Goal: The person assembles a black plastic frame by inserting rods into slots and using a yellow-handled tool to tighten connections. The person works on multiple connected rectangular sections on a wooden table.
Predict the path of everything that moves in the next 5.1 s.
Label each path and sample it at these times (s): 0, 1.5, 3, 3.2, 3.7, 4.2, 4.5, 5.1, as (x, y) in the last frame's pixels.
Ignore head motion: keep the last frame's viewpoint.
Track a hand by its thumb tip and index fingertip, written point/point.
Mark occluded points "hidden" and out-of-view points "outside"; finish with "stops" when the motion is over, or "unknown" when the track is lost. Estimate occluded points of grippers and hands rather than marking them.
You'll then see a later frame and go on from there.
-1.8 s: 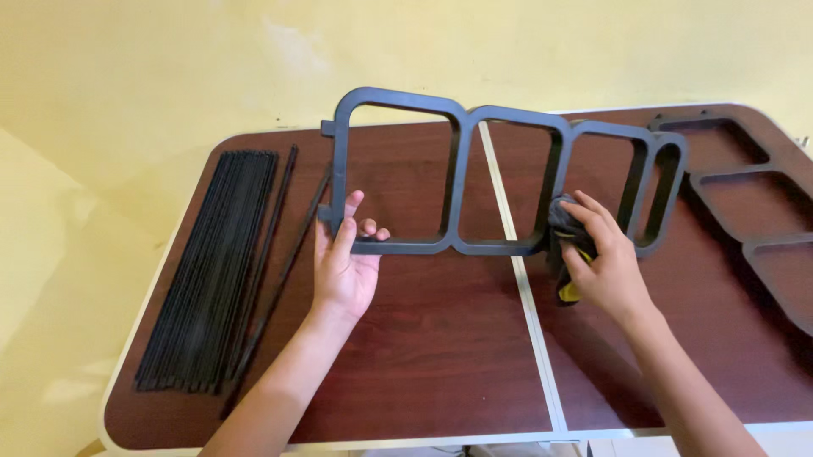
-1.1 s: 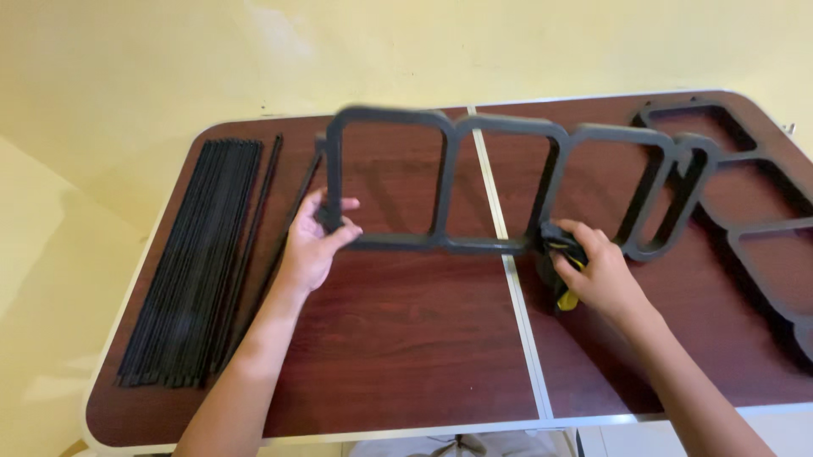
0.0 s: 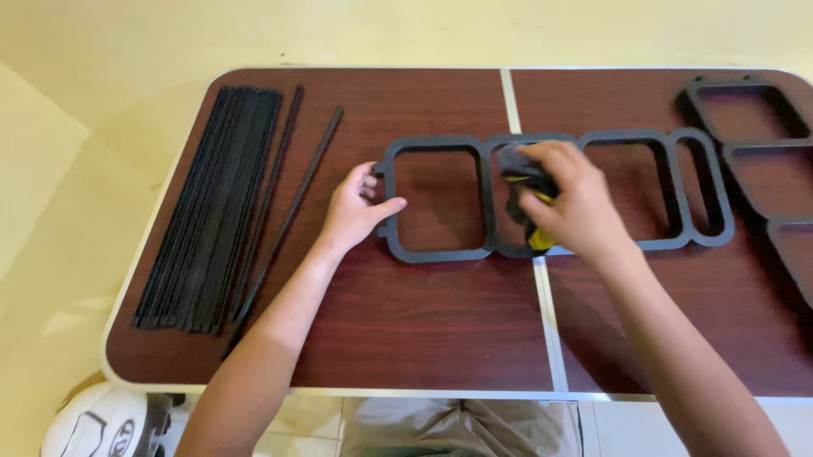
black plastic ladder-shaped frame: (553, 196) (537, 199) (537, 191) (539, 191) (536, 191) (545, 190) (549, 186) (552, 191)
gray and yellow cloth: (531, 193) (390, 175) (392, 219) (394, 229) (470, 227) (435, 234) (496, 230) (422, 246)
left hand: (401, 203)/(382, 165) (382, 239)/(376, 222) (380, 234)/(358, 211) (380, 230)/(359, 210) (394, 250)/(402, 182) (396, 249)/(407, 192) (393, 244)/(412, 195) (396, 249)/(413, 202)
right hand: (525, 191)/(521, 149) (398, 194)/(380, 177) (403, 223)/(383, 205) (415, 239)/(394, 226) (473, 248)/(453, 232) (445, 257)/(424, 246) (506, 251)/(486, 230) (433, 267)/(416, 244)

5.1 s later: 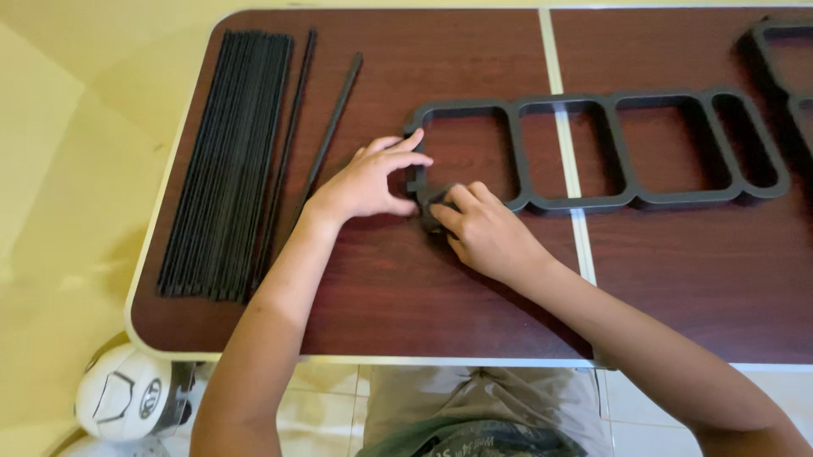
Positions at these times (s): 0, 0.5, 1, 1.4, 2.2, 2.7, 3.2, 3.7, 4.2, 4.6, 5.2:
black plastic ladder-shaped frame: (587, 152) (589, 151) (591, 136) (591, 139) (582, 133) (587, 149) (576, 130) (571, 122) (588, 167) (590, 198) (586, 205)
gray and yellow cloth: (440, 213) (523, 201) (505, 133) (513, 153) (489, 107) (497, 111) (511, 117) (428, 103) (506, 125) (550, 131) (575, 128)
left hand: (411, 216)/(429, 165) (490, 221)/(466, 116) (491, 223)/(478, 137) (498, 219)/(471, 125) (490, 223)/(473, 125) (391, 133)/(406, 116) (402, 147)/(394, 126) (399, 141)/(391, 128) (412, 144)/(411, 129) (433, 129)/(438, 112) (444, 124)/(448, 108)
right hand: (452, 236)/(433, 212) (527, 232)/(518, 196) (513, 137)/(511, 131) (522, 161)/(513, 150) (499, 113)/(490, 101) (504, 123)/(497, 101) (467, 112)/(469, 104) (437, 111)/(422, 98) (507, 126)/(500, 93) (544, 135)/(554, 101) (565, 140)/(590, 101)

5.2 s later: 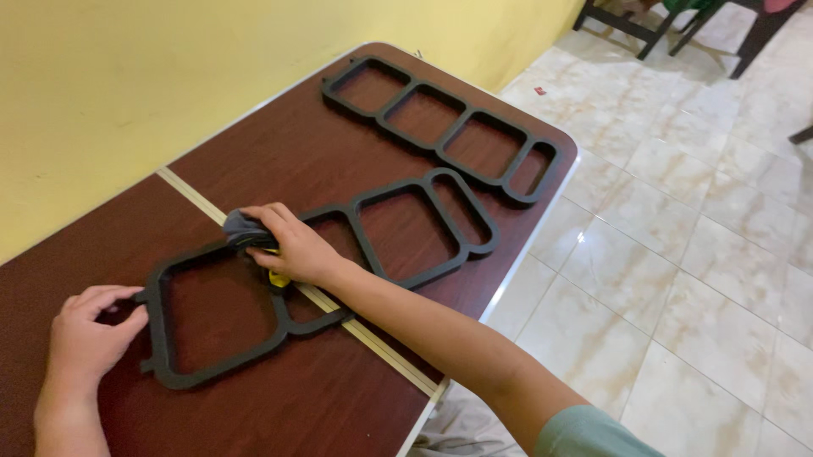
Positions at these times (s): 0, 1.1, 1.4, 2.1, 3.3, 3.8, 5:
black plastic ladder-shaped frame: (333, 264) (361, 257) (355, 260) (357, 266) (349, 249) (350, 254) (341, 254)
gray and yellow cloth: (255, 241) (226, 244) (225, 233) hidden (181, 357) (232, 344) (242, 251)
left hand: (145, 313)/(135, 297) (175, 303)/(170, 286) (172, 305)/(168, 289) (167, 303)/(166, 287) (154, 297)/(146, 277) (151, 295)/(145, 279) (227, 279)/(184, 249)
right hand: (256, 255)/(246, 216) (226, 263)/(238, 238) (238, 237)/(241, 233) (248, 241)/(253, 234) (207, 351)/(177, 353) (261, 347)/(233, 346) (258, 246)/(236, 243)

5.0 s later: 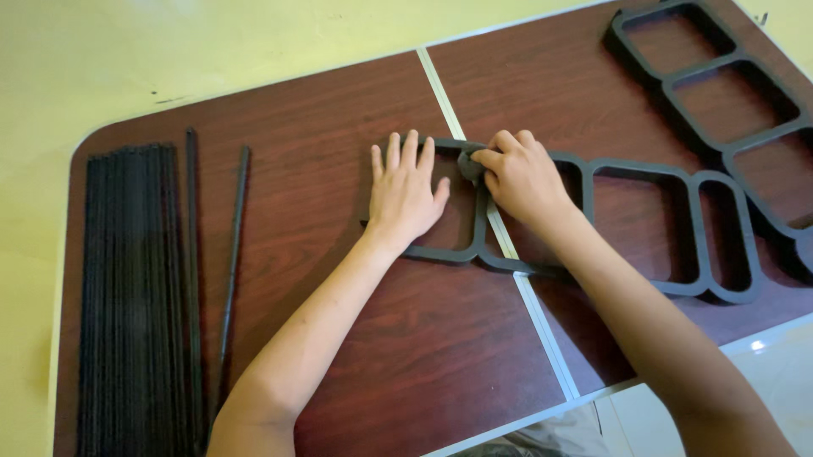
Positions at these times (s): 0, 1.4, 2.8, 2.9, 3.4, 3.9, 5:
black plastic ladder-shaped frame: (561, 218) (557, 210) (554, 210) (555, 211) (557, 203) (551, 208) (548, 200)
gray and yellow cloth: (474, 166) (470, 152) (418, 152) (410, 151) (447, 154) (396, 148) (449, 198)
left hand: (445, 185)/(426, 139) (417, 166)/(419, 138) (388, 154)/(393, 135) (388, 152)/(392, 134) (389, 155)/(397, 136) (378, 140)/(385, 126) (384, 147)/(388, 138)
right hand: (490, 169)/(474, 156) (479, 158)/(474, 139) (445, 169)/(414, 166) (435, 172)/(412, 168) (463, 167)/(455, 171) (406, 178)/(403, 176) (458, 201)/(464, 194)

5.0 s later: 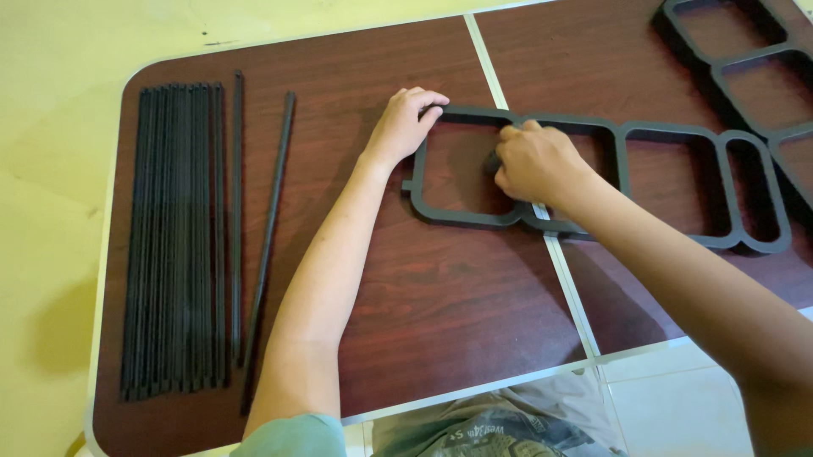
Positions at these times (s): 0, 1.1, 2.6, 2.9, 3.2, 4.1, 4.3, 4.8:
black plastic ladder-shaped frame: (594, 179) (593, 180) (589, 176) (585, 186) (585, 191) (578, 184) (580, 182) (585, 186)
gray and yellow cloth: (497, 165) (510, 195) (462, 205) (473, 222) (464, 222) (435, 224) (451, 211) (425, 196)
left hand: (440, 109)/(445, 101) (451, 117)/(446, 106) (444, 116)/(441, 104) (441, 156)/(428, 111) (429, 252)/(436, 192) (423, 242)/(415, 189) (426, 243)/(412, 183) (436, 240)/(399, 173)
right hand: (506, 168)/(511, 164) (517, 202)/(515, 186) (459, 216)/(464, 190) (480, 243)/(467, 209) (472, 236)/(462, 216) (425, 218)/(420, 202) (441, 211)/(425, 187) (454, 224)/(430, 224)

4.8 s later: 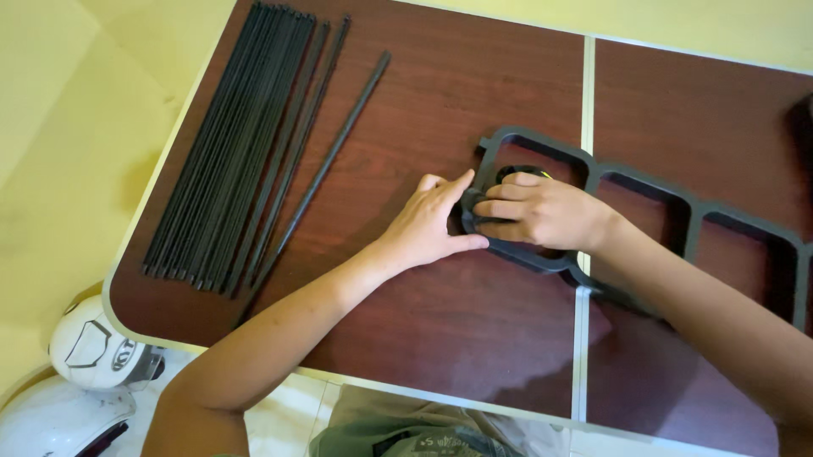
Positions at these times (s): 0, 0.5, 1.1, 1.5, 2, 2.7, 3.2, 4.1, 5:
black plastic ladder-shaped frame: (661, 244) (658, 253) (665, 256) (669, 261) (668, 254) (665, 245) (666, 240) (668, 243) (657, 222)
gray and yellow cloth: (489, 201) (503, 152) (494, 178) (531, 156) (556, 142) (520, 136) (589, 161) (596, 259) (653, 273)
left hand: (484, 246)/(470, 169) (481, 253)/(487, 209) (481, 254)/(474, 225) (486, 255)/(476, 225) (497, 187)/(482, 150) (502, 158)/(510, 114) (505, 149)/(510, 120) (505, 152)/(508, 129) (496, 144)/(501, 123)
right hand: (509, 237)/(484, 229) (529, 167)/(506, 160) (516, 200)/(498, 193) (542, 171)/(530, 155) (558, 159)/(548, 129) (530, 154)/(531, 130) (583, 168)/(595, 149) (588, 279)/(602, 260) (647, 291)/(658, 274)

